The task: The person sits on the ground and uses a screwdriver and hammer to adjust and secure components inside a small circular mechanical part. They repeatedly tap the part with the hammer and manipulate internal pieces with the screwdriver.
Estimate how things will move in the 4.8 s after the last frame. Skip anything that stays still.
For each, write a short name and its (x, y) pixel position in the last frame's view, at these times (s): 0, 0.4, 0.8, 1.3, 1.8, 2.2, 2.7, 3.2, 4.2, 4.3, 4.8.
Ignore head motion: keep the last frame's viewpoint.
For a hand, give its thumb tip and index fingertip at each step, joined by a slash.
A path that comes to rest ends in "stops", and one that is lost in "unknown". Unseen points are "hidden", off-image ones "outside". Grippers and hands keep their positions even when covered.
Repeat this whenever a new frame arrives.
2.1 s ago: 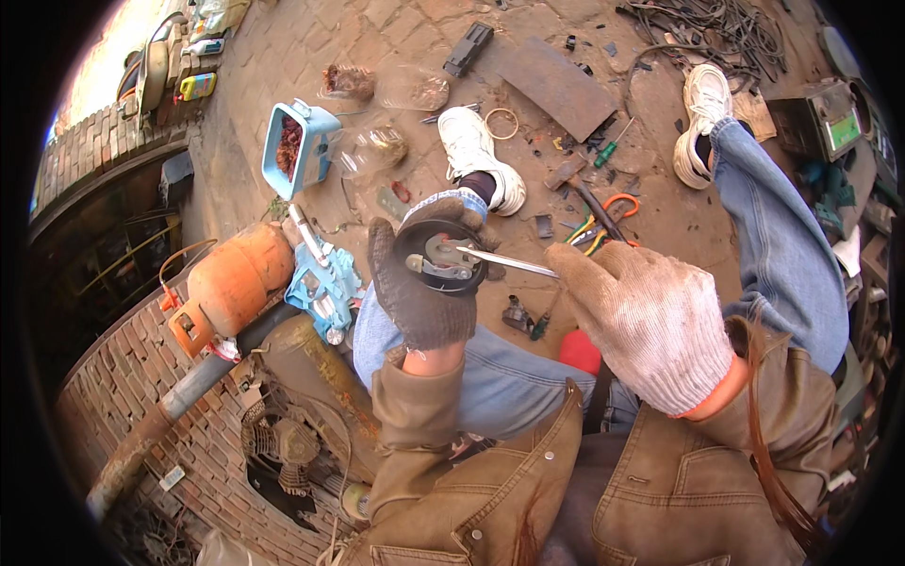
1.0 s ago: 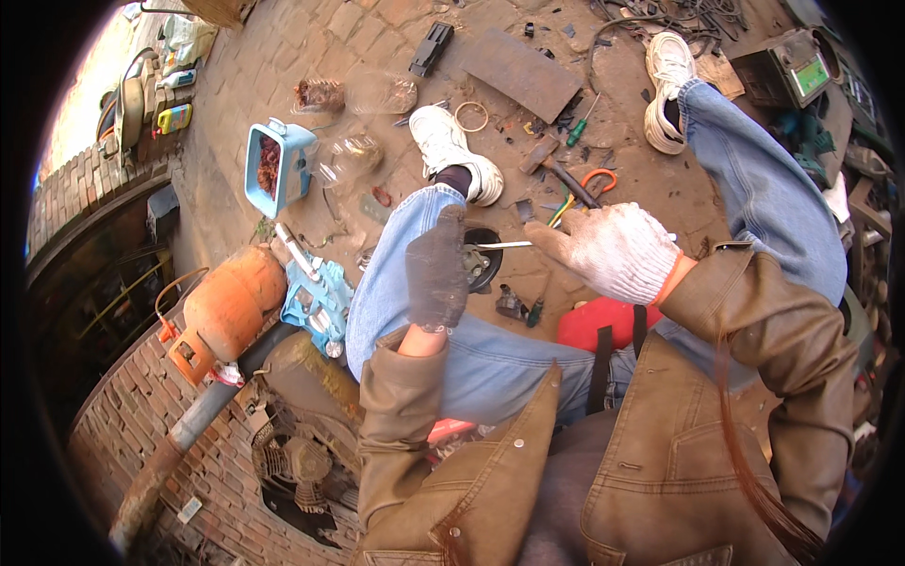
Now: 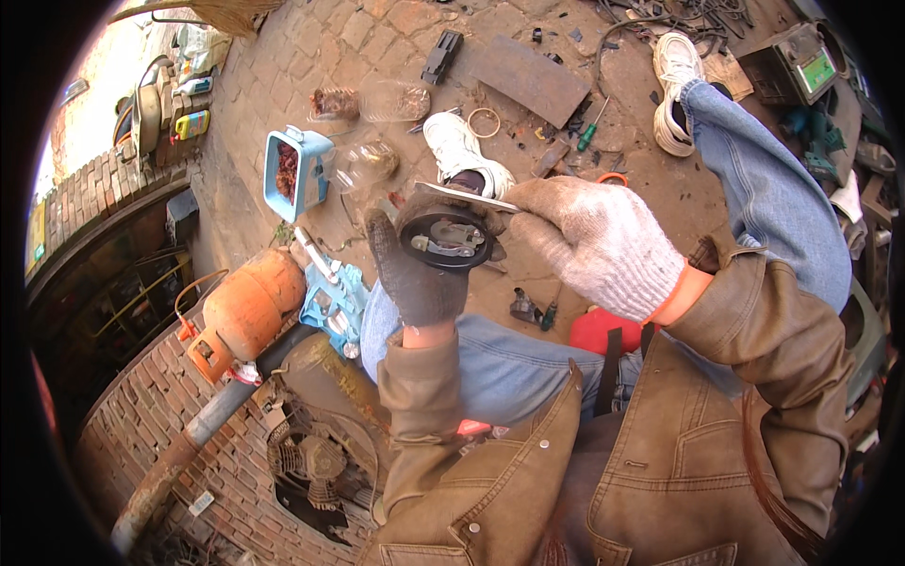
round black mechanical part: (447, 239) (443, 239) (454, 234) (454, 233) (454, 226) (454, 223) (452, 236) (478, 261) (373, 224) (379, 211) (387, 191)
large brown-handled screwdriver: (515, 208) (512, 211) (516, 211) (516, 210) (520, 209) (518, 211) (547, 229) (541, 246) (446, 233) (450, 227) (441, 216)
left hand: (354, 223)/(433, 188) (356, 221)/(441, 187) (356, 220)/(438, 182) (362, 219)/(437, 181) (369, 209)/(447, 176) (372, 206)/(452, 178) (369, 221)/(457, 197) (422, 184)/(491, 189) (293, 249)/(320, 181) (310, 234)/(338, 177) (345, 206)/(347, 177)
right hand: (530, 227)/(523, 203) (523, 234)/(517, 210) (520, 227)/(522, 210) (520, 227)/(524, 210) (522, 222)/(523, 204) (523, 229)/(527, 213) (562, 239)/(567, 228) (547, 257)/(550, 240) (453, 251)/(457, 234) (452, 242)/(457, 225) (441, 222)/(441, 217)

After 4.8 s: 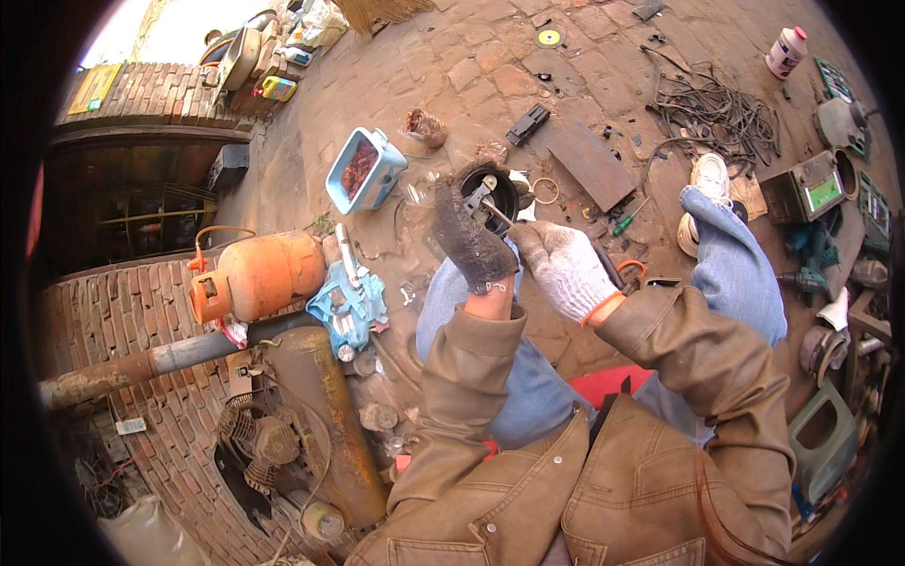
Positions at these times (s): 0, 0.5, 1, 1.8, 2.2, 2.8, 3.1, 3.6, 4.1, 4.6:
round black mechanical part: (485, 198) (494, 211) (444, 179) (450, 184) (454, 181) (482, 194) (490, 229) (501, 247) (507, 253) (497, 238)
large brown-handled screwdriver: (519, 231) (528, 241) (515, 219) (505, 206) (508, 205) (547, 208) (567, 240) (585, 245) (590, 250) (579, 240)
left hand: (451, 195)/(457, 176) (488, 205)/(474, 182) (454, 170)/(438, 151) (400, 183)/(440, 156) (402, 175)/(440, 157) (491, 192)/(504, 205) (502, 262)/(505, 241) (512, 263)/(506, 230) (522, 269)/(520, 233) (511, 252)/(508, 228)
right hand: (521, 233)/(516, 233) (517, 240)/(535, 270) (538, 261)/(529, 220) (535, 224)/(522, 202) (535, 222)/(527, 207) (569, 224)/(556, 201) (591, 265)/(576, 240) (623, 273)/(596, 240) (626, 273)/(603, 245) (604, 258)/(608, 228)

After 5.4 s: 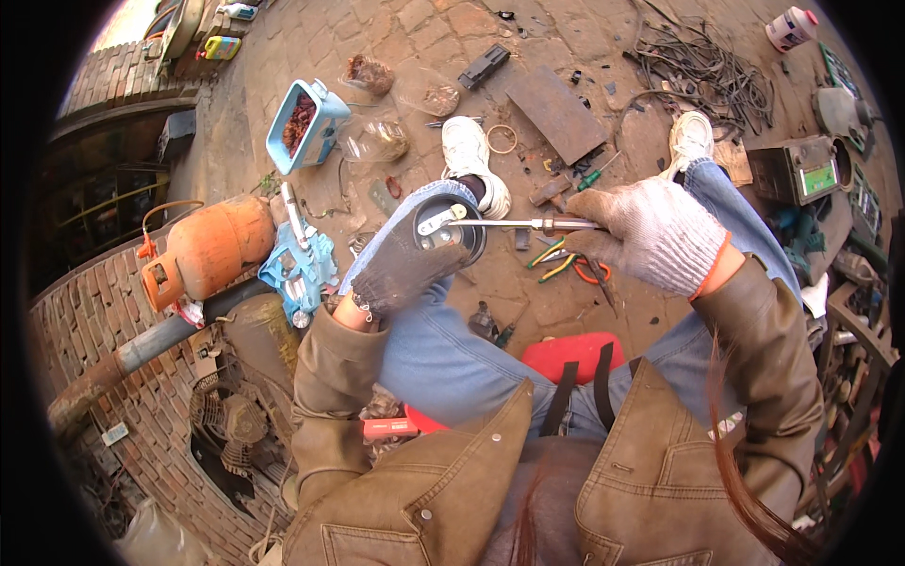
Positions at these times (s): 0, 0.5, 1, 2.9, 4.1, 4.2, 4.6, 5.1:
round black mechanical part: (448, 231) (423, 188) (483, 187) (491, 162) (483, 170) stops
large brown-handled screwdriver: (546, 224) (556, 174) (498, 115) (498, 139) (519, 146) (526, 172) (543, 284) (529, 258)
left hand: (467, 263)/(468, 211) (432, 219)/(435, 173) (510, 236)/(503, 121) (369, 289)/(360, 222) (410, 291)/(409, 224) (424, 296)/(427, 233) (457, 178)/(457, 165) (451, 189)/(450, 181)
right hand: (585, 252)/(587, 217) (588, 201)/(590, 180) (504, 181)/(509, 154) (499, 165)/(516, 156) (512, 174)/(526, 172) (519, 204)/(532, 204) (545, 296)/(556, 289) (542, 235)/(550, 228)

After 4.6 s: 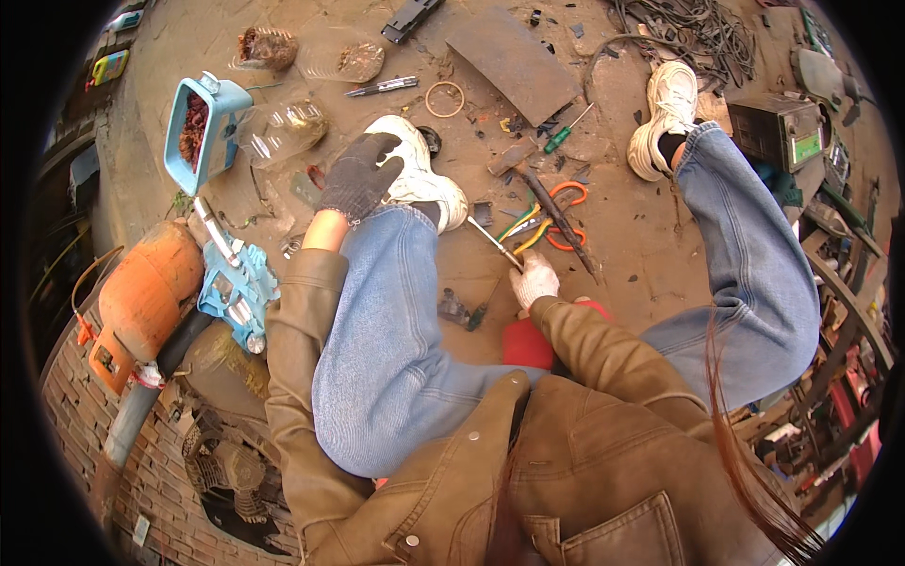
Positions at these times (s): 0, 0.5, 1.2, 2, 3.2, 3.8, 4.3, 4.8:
large brown-handled screwdriver: (512, 259) (497, 241) (497, 241) (503, 246) (437, 208) (423, 185) (402, 179) (380, 160)
small dark grey plastic piece: (482, 214) (482, 214) (482, 214) (482, 214) hidden (336, 140) (325, 151) (325, 151)
left hand: (398, 164)/(394, 144) (388, 168)/(385, 158) (390, 240)/(390, 236) (373, 239)/(370, 237) (461, 172)/(466, 153) (353, 139)/(333, 134) (424, 203)/(424, 158) (389, 188)/(380, 164)
right hand: (513, 267)/(523, 257) (504, 206)/(512, 195) (449, 138)/(444, 123) (520, 253)/(532, 239) (477, 230)/(465, 210) (457, 198)/(445, 196) (435, 156)/(419, 165) (457, 142)/(468, 130)

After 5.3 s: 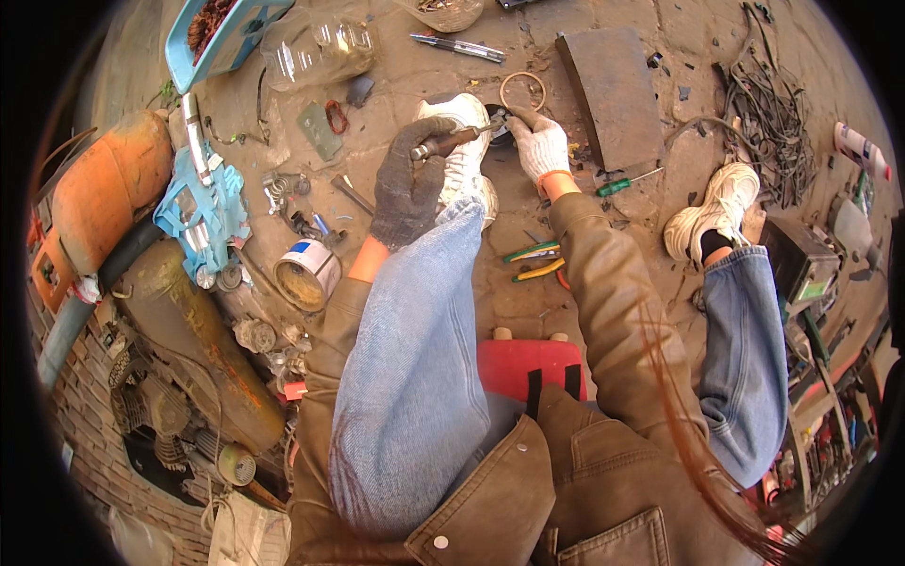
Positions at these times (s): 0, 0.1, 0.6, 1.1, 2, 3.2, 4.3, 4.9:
round black mechanical part: (496, 125) (495, 124) (498, 120) (497, 120) (510, 99) stops
large brown-handled screwdriver: (460, 137) (464, 136) (464, 133) (455, 136) (474, 201) (510, 159) (482, 126) (515, 59)
rusty hammer: hidden hidden hidden hidden (578, 231) (592, 381) (568, 292) (611, 263)
left hand: (433, 162)/(440, 127) (440, 161)/(446, 126) (442, 154)/(444, 126) (452, 150)/(447, 123) (494, 189)/(494, 175) (519, 156)/(518, 146) (504, 127)/(493, 110) (536, 60)/(516, 46)
right hand: (510, 121)/(511, 111) (508, 120)/(507, 112) (500, 120)/(501, 110) (503, 119)/(503, 111) (564, 250)/(584, 249) (557, 309)/(566, 285) (532, 291)/(528, 284) (552, 268)/(540, 263)

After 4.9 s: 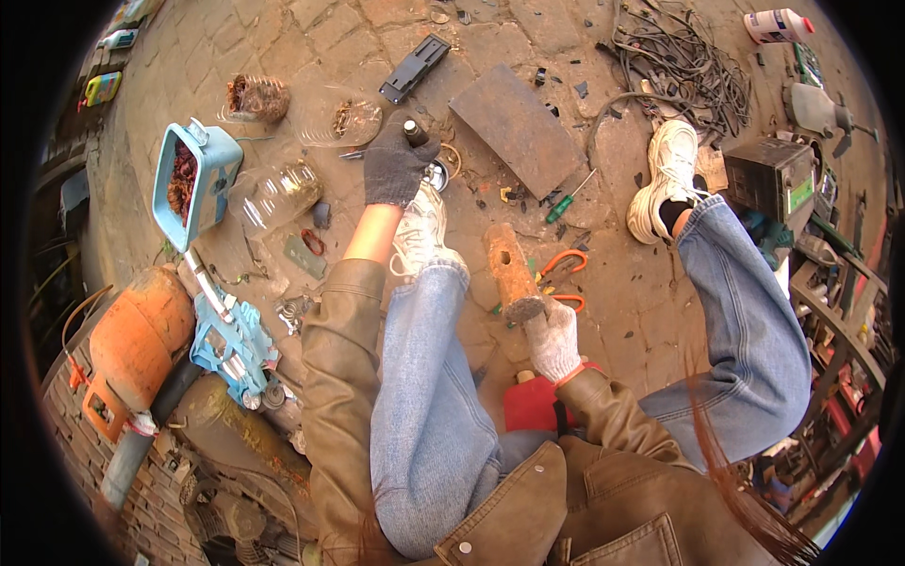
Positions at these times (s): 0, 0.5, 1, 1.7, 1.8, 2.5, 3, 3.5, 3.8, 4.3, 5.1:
large brown-handled screwdriver: (420, 144) (442, 136) (453, 132) (389, 145) (397, 142) (404, 141) (444, 134) (450, 145) (429, 151) (367, 150) (347, 195)
rusty hammer: (523, 290) (530, 193) (509, 141) (506, 182) (503, 174) (514, 174) (513, 157) (487, 174) (571, 166) (562, 178) (545, 190)
left hand: (436, 137)/(417, 132) (453, 135)/(437, 124) (462, 136)/(450, 117) (413, 140)/(391, 141) (419, 139)/(397, 138) (425, 136)/(404, 136) (453, 136)/(441, 129) (452, 140)/(439, 131) (445, 160)/(430, 144) (368, 146)/(375, 152) (342, 194)/(343, 183)
right hand: (517, 307)/(511, 306) (512, 234)/(523, 231) (500, 156)/(496, 162) (501, 215)/(501, 213) (500, 209)/(502, 205) (509, 214)/(506, 206) (505, 151)/(500, 198) (496, 186)/(496, 186) (553, 191)/(539, 206) (551, 206)/(541, 218) (545, 200)/(534, 226)

